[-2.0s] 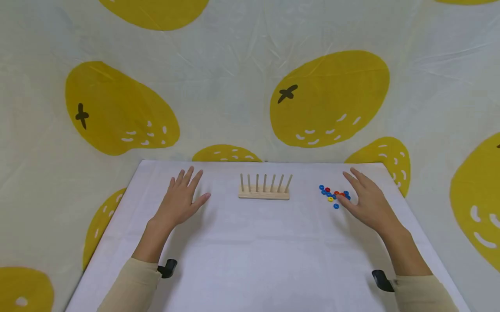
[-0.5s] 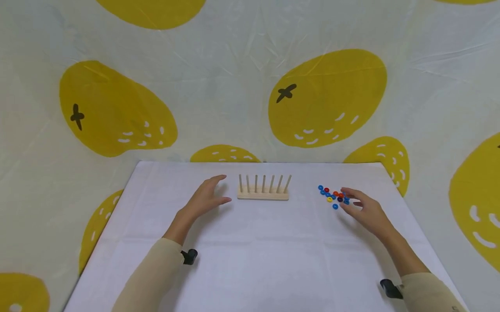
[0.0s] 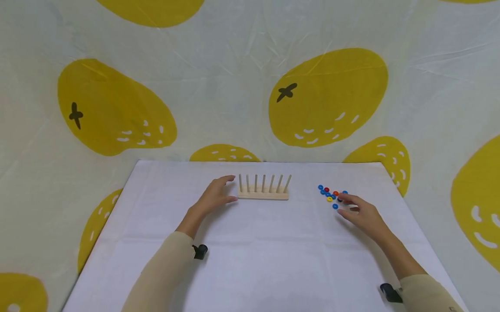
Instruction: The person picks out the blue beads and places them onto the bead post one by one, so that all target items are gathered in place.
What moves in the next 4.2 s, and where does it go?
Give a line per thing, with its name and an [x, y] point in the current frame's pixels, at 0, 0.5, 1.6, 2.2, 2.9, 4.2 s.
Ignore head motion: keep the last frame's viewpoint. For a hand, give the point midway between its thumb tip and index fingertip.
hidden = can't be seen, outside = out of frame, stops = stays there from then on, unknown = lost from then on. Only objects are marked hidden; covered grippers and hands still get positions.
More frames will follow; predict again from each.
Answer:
blue bead: [335, 206] [335, 206] [335, 206] [335, 206] [334, 206] [317, 188]
right hand: [344, 204] [343, 207] [341, 208] [340, 209] [340, 209] [325, 190]

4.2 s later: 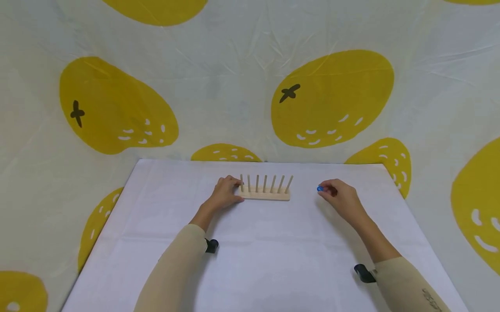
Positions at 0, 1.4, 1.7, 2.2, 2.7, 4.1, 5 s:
blue bead: [320, 189] [271, 171] [260, 170] [246, 173] [242, 174] stops
right hand: [326, 192] [276, 174] [264, 173] [250, 174] [246, 175] stops

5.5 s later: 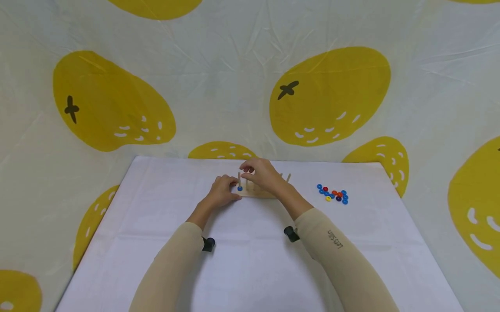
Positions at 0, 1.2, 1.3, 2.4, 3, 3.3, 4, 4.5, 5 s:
right hand: [245, 173] [292, 184] [299, 186] [355, 195] [352, 201] stops

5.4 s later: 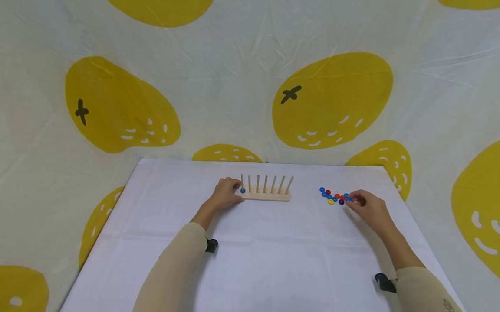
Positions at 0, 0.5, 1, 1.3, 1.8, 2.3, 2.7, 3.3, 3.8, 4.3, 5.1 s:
blue bead: [349, 198] [338, 188] [322, 185] [309, 180] [288, 175] [268, 172] [253, 172] [243, 173] [242, 174] [242, 175] [243, 189]
right hand: [354, 201] [342, 190] [327, 187] [313, 182] [293, 177] [271, 174] [257, 173] [247, 175] stops

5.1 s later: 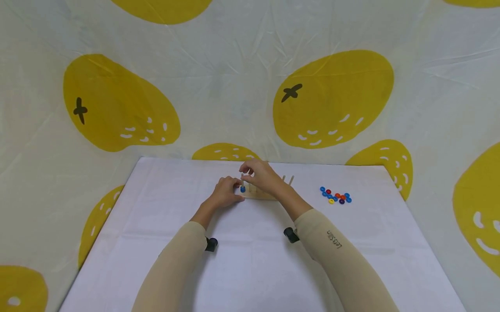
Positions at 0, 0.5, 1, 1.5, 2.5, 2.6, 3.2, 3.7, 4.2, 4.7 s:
right hand: [245, 176] [247, 174] [257, 172] [283, 175] [341, 183] [345, 184] [356, 196] [355, 198] stops

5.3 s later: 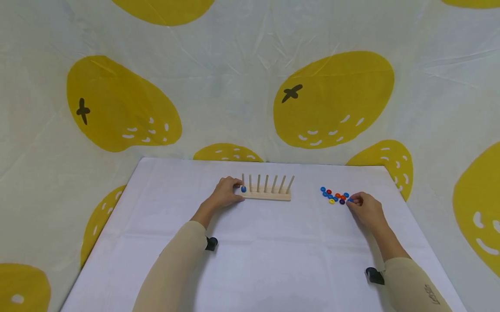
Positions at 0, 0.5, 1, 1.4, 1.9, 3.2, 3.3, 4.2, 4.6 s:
blue bead: [350, 200] [352, 199] [349, 194] [341, 184] [320, 177] [260, 171] [258, 170] [244, 172] [243, 174]
right hand: [355, 202] [356, 201] [354, 196] [346, 187] [325, 180] [264, 172] [261, 172] [248, 174] [246, 175]

